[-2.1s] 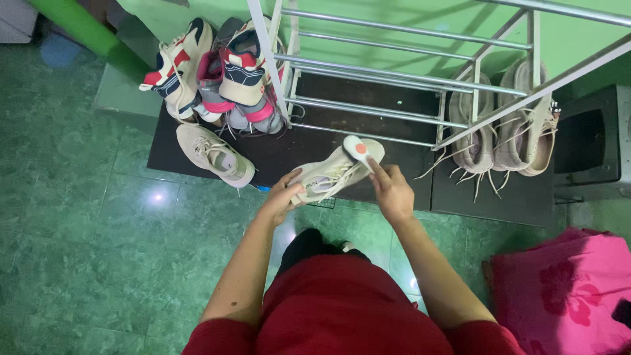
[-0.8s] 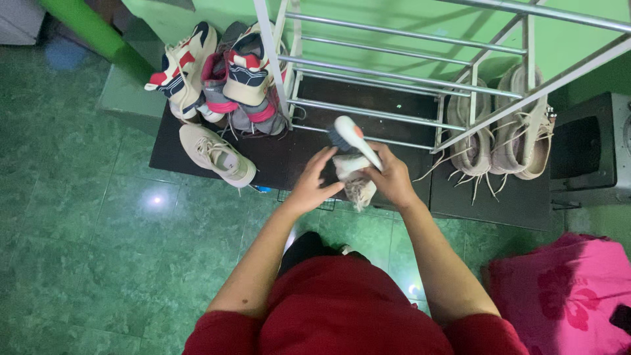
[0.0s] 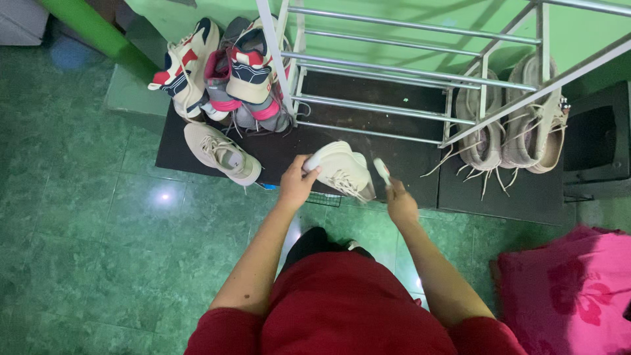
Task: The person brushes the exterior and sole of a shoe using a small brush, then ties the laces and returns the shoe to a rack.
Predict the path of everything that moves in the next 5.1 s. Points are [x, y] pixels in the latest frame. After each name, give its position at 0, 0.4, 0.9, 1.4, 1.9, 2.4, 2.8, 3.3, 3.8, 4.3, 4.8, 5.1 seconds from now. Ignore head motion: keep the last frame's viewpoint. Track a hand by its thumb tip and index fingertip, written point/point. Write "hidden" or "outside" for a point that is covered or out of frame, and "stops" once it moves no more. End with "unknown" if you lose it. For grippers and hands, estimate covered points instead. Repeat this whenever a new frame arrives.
beige lace-up sneaker: [341, 170] [333, 168] [324, 168] [329, 159] [326, 167] [324, 172] [335, 175] [356, 175] [354, 175] [368, 120] [367, 106] [364, 107]
small white shoe brush: [383, 172] [370, 162] [382, 148] [405, 151] [382, 151] [399, 178] [402, 174] [413, 167] stops
left hand: [320, 168]/[311, 157] [312, 169]/[301, 157] [292, 170]/[281, 158] [282, 173]/[291, 177] [279, 172]/[287, 174] [282, 167]/[281, 157] [294, 168]/[291, 155] [318, 162]/[317, 148] [330, 146]/[327, 135] [357, 163]/[351, 145] [357, 153]/[354, 134] [356, 158]/[356, 136]
right hand: [388, 186]/[392, 176] [376, 179]/[379, 167] [385, 170]/[391, 155] [400, 176]/[409, 164] [386, 173]/[392, 162] [404, 190]/[404, 185] [414, 184]/[417, 180] [408, 175]/[405, 169] [385, 195]/[381, 186] [377, 145]/[375, 143] [373, 133]/[376, 133] [372, 128]/[382, 124]

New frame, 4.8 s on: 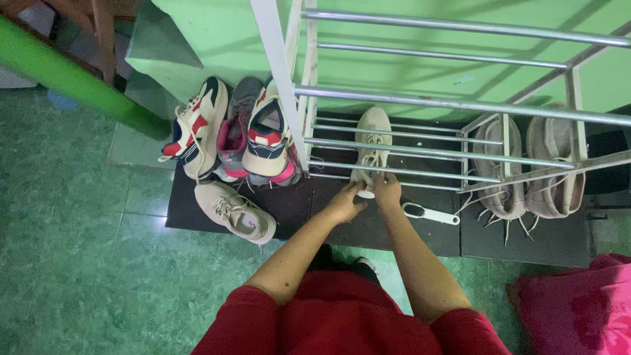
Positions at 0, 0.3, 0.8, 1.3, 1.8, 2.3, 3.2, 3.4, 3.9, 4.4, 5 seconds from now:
beige lace-up sneaker: [235, 211] [235, 211] [235, 211] [235, 211] [230, 206] [258, 214] [337, 215] [337, 217] [336, 217] [341, 222] [342, 228]
left hand: [366, 206]/[361, 182] [364, 207]/[362, 182] [365, 208]/[367, 181] [326, 206]/[325, 186] [251, 218]/[210, 216] [271, 232]/[243, 221] [333, 239]/[327, 206] [333, 237]/[334, 211] [328, 215]/[329, 219] [324, 207]/[330, 210] [356, 222]/[352, 204]
right hand: [378, 175]/[381, 173] [378, 172]/[388, 166] [379, 171]/[390, 164] [372, 189]/[383, 182] [270, 222]/[269, 204] [275, 230]/[280, 210] [346, 239]/[353, 214] [346, 237]/[356, 228] [351, 238]/[356, 231] [355, 219]/[357, 215] [351, 206]/[347, 200]

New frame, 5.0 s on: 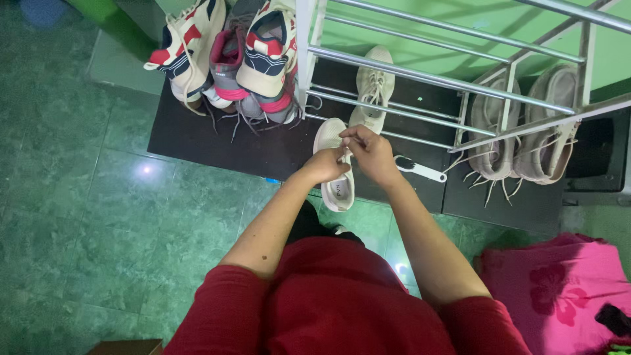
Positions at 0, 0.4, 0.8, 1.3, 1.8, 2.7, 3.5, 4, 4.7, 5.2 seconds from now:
left hand: [348, 167]/[345, 151] [342, 163]/[344, 162] [344, 157]/[349, 152] [337, 157]/[338, 153] [306, 169]/[305, 183] [325, 161]/[327, 162] [335, 160]/[339, 153] [342, 162]/[343, 155] [336, 165]/[337, 159] [330, 166]/[331, 162]
right hand: [347, 141]/[344, 135] [360, 147]/[363, 142] [350, 159]/[351, 147] [362, 152]/[370, 141] [369, 167]/[371, 155] [365, 151]/[360, 158] [342, 162]/[335, 155] [342, 160]/[344, 149] [341, 164]/[342, 161] [343, 156]/[337, 154]

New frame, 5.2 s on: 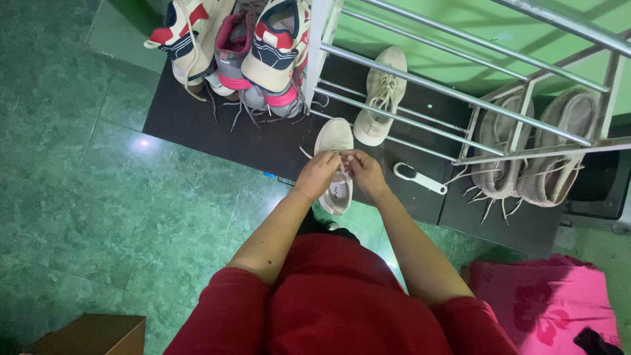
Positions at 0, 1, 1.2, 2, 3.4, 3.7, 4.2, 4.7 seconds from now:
beige lace-up sneaker: [334, 166] [335, 166] [335, 165] [334, 164] [318, 176] [318, 175] [321, 177] [315, 177]
small white shoe brush: [420, 178] [420, 178] [420, 178] [420, 178] [355, 175] [370, 169] [389, 165] [355, 179]
left hand: [334, 167]/[336, 163] [320, 170]/[311, 171] [317, 173]/[310, 173] [345, 188]/[341, 161] [311, 193]/[292, 172] [308, 193]/[294, 171] [294, 192]/[299, 171] [289, 182]/[297, 165]
right hand: [348, 158]/[342, 155] [367, 160]/[367, 155] [369, 161]/[369, 156] [383, 166]/[381, 160] [364, 190]/[367, 172] [373, 183]/[376, 159] [383, 185]/[391, 167] [371, 200]/[377, 183]

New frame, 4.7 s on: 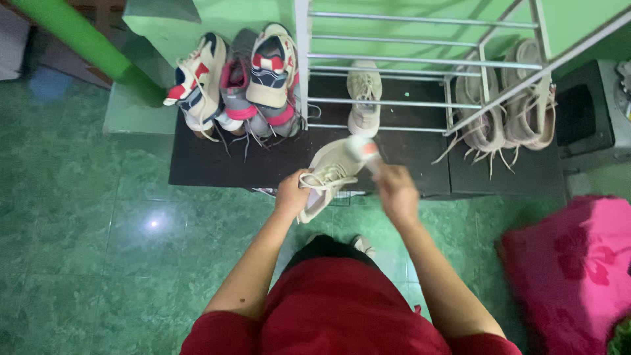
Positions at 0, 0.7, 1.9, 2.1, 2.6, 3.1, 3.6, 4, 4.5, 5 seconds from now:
beige lace-up sneaker: [330, 176] [350, 172] [363, 165] [358, 164] [353, 168] [353, 164] [354, 164] [355, 159] [352, 159] [350, 158]
small white shoe brush: [366, 154] [408, 141] [412, 130] [404, 135] [406, 129] [356, 177] [408, 128] [421, 124] [394, 132] [372, 142]
left hand: [309, 185]/[312, 169] [325, 181]/[328, 166] [336, 180]/[343, 160] [333, 174]/[336, 160] [325, 173]/[328, 162] [328, 171]/[330, 160] [328, 173]/[329, 158] [331, 167]/[333, 158] [331, 171]/[338, 155] [328, 172]/[335, 156]
right hand: [383, 176]/[385, 159] [416, 165]/[419, 147] [423, 155]/[424, 139] [407, 160]/[407, 149] [422, 152]/[422, 134] [382, 194]/[374, 181] [413, 156]/[412, 144] [422, 150]/[422, 133] [410, 155]/[409, 139] [393, 165]/[391, 154]

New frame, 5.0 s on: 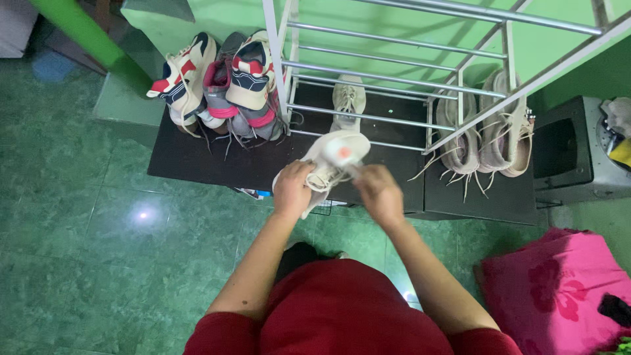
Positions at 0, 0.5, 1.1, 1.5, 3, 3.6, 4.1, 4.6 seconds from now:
beige lace-up sneaker: [326, 170] [327, 172] [331, 167] [329, 171] [337, 184] [334, 184] [336, 178] [331, 182]
small white shoe brush: [344, 156] [365, 148] [353, 159] [343, 165] [388, 179] [357, 167] [347, 176] [365, 172]
left hand: [304, 181]/[312, 166] [304, 183]/[311, 169] [314, 184]/[311, 176] [318, 190]/[311, 183] [309, 187]/[303, 173] [312, 185]/[305, 171] [308, 182]/[299, 162] [299, 183]/[292, 167]
right hand: [364, 180]/[363, 169] [371, 172]/[373, 157] [337, 188]/[359, 166] [332, 199]/[347, 176] [390, 197]/[394, 183] [364, 189]/[365, 171] [358, 198]/[357, 180] [376, 190]/[376, 174]

